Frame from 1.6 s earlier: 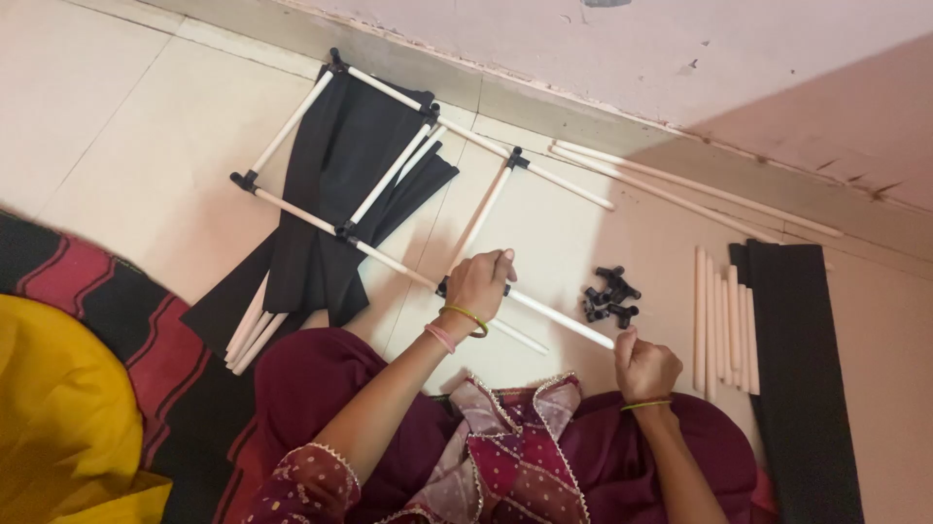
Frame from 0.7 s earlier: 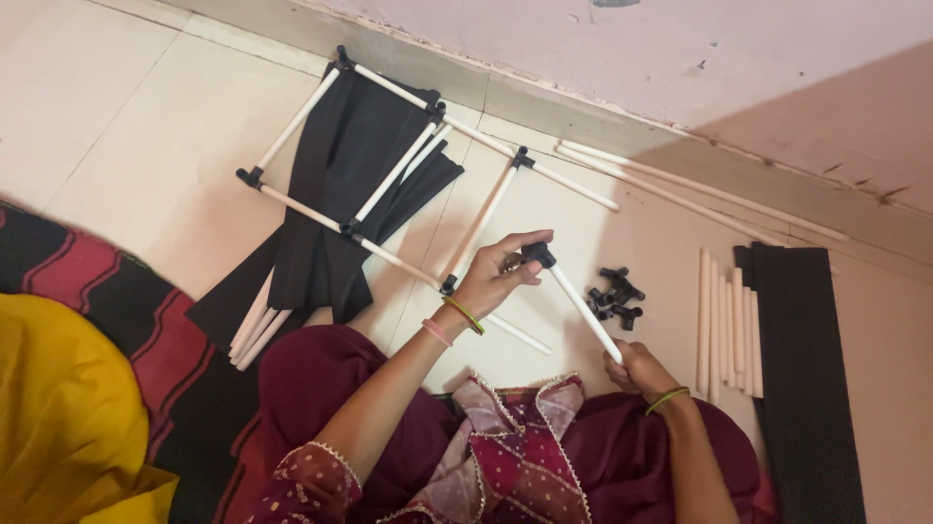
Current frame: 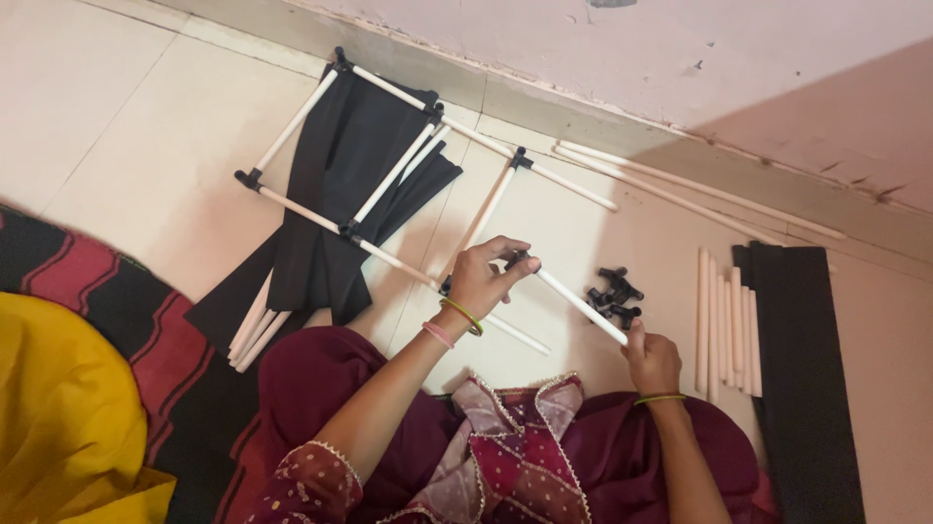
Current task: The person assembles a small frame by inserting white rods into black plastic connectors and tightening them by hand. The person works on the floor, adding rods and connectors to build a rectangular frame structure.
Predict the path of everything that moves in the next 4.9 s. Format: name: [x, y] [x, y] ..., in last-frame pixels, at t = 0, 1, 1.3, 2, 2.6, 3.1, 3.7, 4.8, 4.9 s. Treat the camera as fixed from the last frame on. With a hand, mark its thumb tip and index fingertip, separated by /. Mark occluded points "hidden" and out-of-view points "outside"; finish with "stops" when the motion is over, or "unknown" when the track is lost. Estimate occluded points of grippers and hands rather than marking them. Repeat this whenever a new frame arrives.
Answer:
black plastic connector: [519, 261] [524, 249] [530, 257] [523, 258] [518, 271] [506, 282] [525, 256] [509, 274] [509, 275]
left hand: [538, 263]/[528, 250] [536, 261]/[524, 227] [530, 259]/[540, 240] [532, 273]/[527, 254] [532, 262]/[508, 262] [518, 260]/[495, 277] [534, 267]/[539, 234] [536, 268]/[495, 285] [535, 266]/[494, 288]
right hand: [635, 321]/[624, 351] [613, 325]/[618, 364] [606, 337]/[616, 368] [616, 329]/[622, 368] [628, 324]/[621, 356] [635, 321]/[628, 351] [607, 334]/[616, 369] [631, 322]/[626, 353] [631, 322]/[627, 353]

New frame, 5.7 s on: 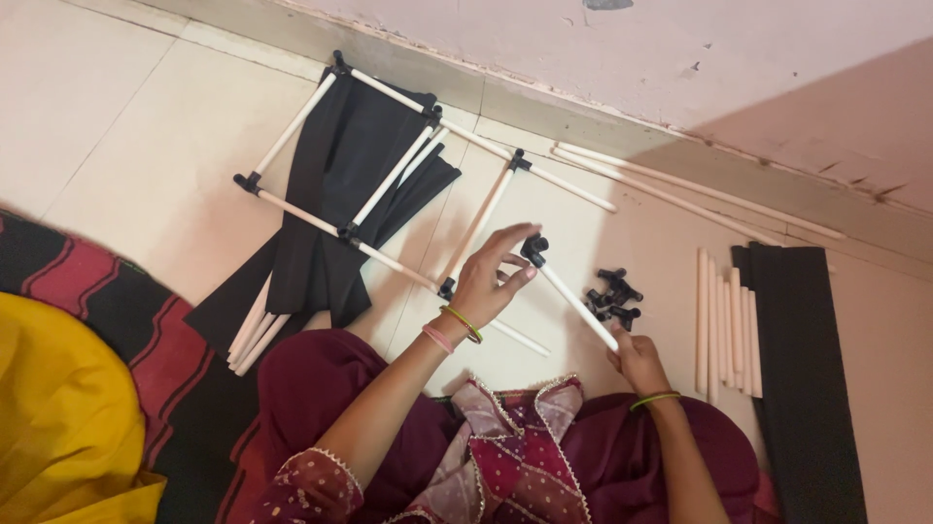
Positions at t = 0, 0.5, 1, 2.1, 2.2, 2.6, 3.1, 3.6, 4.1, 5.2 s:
black plastic connector: [534, 249] [527, 256] [515, 269] [526, 258] [524, 261] [514, 279] [514, 273] [525, 255] [531, 255] [510, 278]
left hand: [533, 272]/[535, 230] [532, 269]/[527, 248] [533, 261]/[501, 283] [531, 265]/[527, 247] [532, 266]/[522, 251] [525, 259]/[503, 275] [515, 252]/[517, 275] [528, 260]/[533, 232] [533, 269]/[541, 228] [523, 266]/[506, 282]
right hand: [616, 324]/[622, 365] [627, 323]/[624, 362] [635, 321]/[626, 349] [621, 325]/[622, 365] [623, 324]/[623, 364] [627, 324]/[621, 356] [631, 323]/[623, 356] [606, 332]/[616, 369] [608, 332]/[617, 369] [635, 322]/[631, 351]

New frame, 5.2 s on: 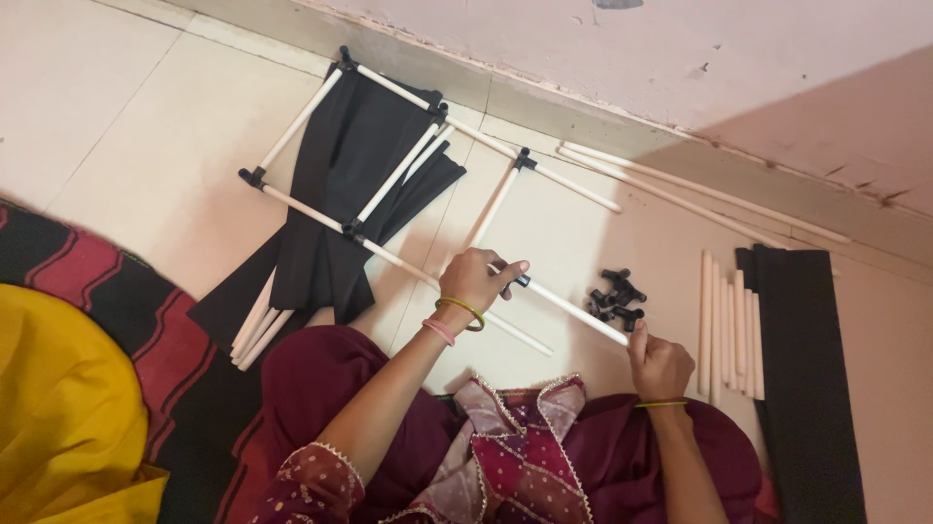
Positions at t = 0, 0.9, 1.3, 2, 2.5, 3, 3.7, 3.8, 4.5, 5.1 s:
black plastic connector: [515, 277] [534, 256] [515, 265] [535, 250] [529, 255] [516, 274] [523, 257] [539, 250] [531, 265] [523, 273]
left hand: [527, 265]/[510, 281] [543, 272]/[535, 243] [542, 265]/[520, 276] [539, 259]/[530, 232] [546, 275]/[540, 235] [543, 277]/[501, 274] [542, 264]/[536, 243] [543, 284]/[538, 229] [541, 275]/[546, 251] [531, 260]/[526, 257]
right hand: [639, 323]/[634, 352] [635, 322]/[626, 358] [640, 322]/[627, 350] [630, 323]/[624, 361] [627, 323]/[623, 360] [635, 325]/[629, 352] [633, 325]/[628, 360] [629, 322]/[636, 363] [612, 331]/[622, 364] [630, 321]/[627, 354]

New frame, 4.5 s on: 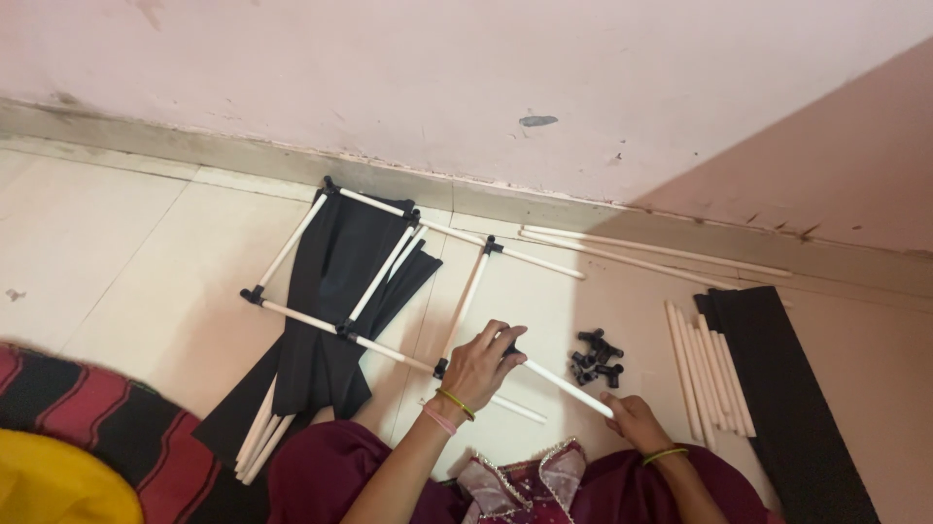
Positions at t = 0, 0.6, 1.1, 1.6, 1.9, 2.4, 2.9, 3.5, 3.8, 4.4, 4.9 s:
black plastic connector: [510, 348] [505, 355] [501, 357] [512, 340] [505, 345] [497, 364] [516, 330] [519, 331] [511, 341] [499, 360] [510, 340]
left hand: [521, 356]/[522, 333] [511, 342]/[507, 339] [506, 337]/[510, 357] [517, 348]/[518, 329] [518, 345]/[511, 335] [507, 336]/[489, 370] [513, 335]/[514, 314] [518, 351]/[515, 316] [514, 348]/[515, 326] [505, 340]/[504, 361] [519, 346]/[508, 327]
right hand: [602, 395]/[618, 428] [616, 384]/[620, 417] [622, 386]/[625, 413] [610, 389]/[619, 427] [618, 386]/[619, 420] [621, 388]/[623, 408] [615, 387]/[617, 423] [602, 403]/[614, 431] [608, 391]/[620, 430] [625, 387]/[628, 411] [609, 389]/[620, 429]

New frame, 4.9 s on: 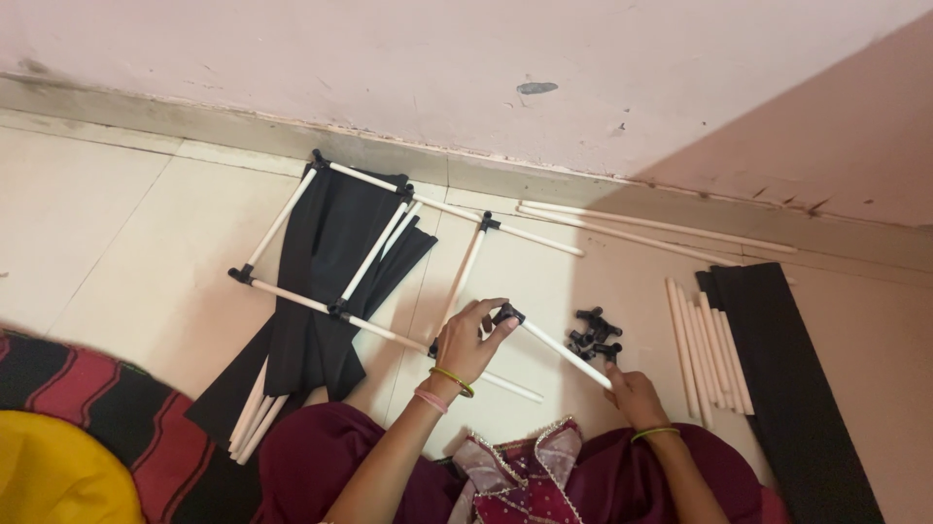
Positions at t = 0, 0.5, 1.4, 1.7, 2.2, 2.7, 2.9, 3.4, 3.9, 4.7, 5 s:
short white rod: [567, 354] [565, 358] [564, 358] [561, 358] [566, 354] [563, 353] [561, 356] [568, 353] [565, 357] [556, 360] [587, 336]
black plastic connector: [507, 314] [508, 314] [497, 327] [501, 313] [503, 313] [492, 323] [490, 328] [494, 324] [510, 308] [489, 331] [458, 304]
left hand: [517, 321]/[505, 301] [514, 320]/[514, 303] [495, 305]/[496, 333] [512, 315]/[511, 292] [511, 323]/[512, 293] [499, 315]/[497, 318] [498, 315]/[496, 328] [497, 312]/[488, 313] [524, 339]/[530, 297] [487, 308]/[488, 309] [449, 279]/[467, 297]
right hand: [607, 363]/[618, 403] [599, 369]/[611, 404] [619, 360]/[619, 387] [607, 364]/[613, 402] [616, 359]/[613, 393] [628, 360]/[630, 385] [632, 362]/[633, 384] [628, 358]/[629, 380] [597, 372]/[611, 405] [617, 364]/[618, 394] [645, 354]/[636, 379]

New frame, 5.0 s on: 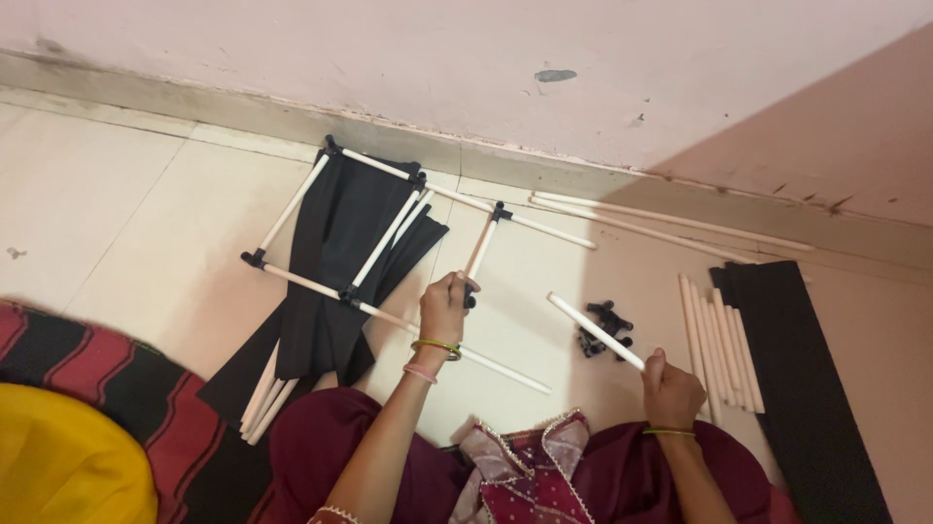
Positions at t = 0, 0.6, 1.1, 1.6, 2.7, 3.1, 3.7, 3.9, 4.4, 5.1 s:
short white rod: [598, 332] [653, 303] [684, 319] [678, 320] [635, 318] [628, 329] stops
black plastic connector: [468, 297] [487, 309] [491, 310] [489, 310] [589, 294] stops
frame of white rods and black connectors: [386, 239] [386, 239] [386, 239] [386, 239] [386, 239] [386, 239] [385, 243] [386, 246] [395, 249] [411, 245]
left hand: [459, 272]/[476, 290] [497, 293]/[497, 296] [503, 304]/[501, 297] [500, 307]/[498, 296] [528, 333]/[525, 308] [503, 349]/[495, 327] [465, 358]/[457, 337] [459, 347]/[455, 334] [490, 361]/[482, 336] [485, 303]/[467, 282]
right hand: [656, 351]/[646, 376] [659, 345]/[647, 353] [680, 356]/[692, 349] [683, 375]/[699, 360] [647, 361]/[650, 348] [624, 364]/[625, 350] [598, 373]/[601, 340] [582, 382]/[580, 353] [548, 390]/[552, 363] [575, 370]/[578, 358]

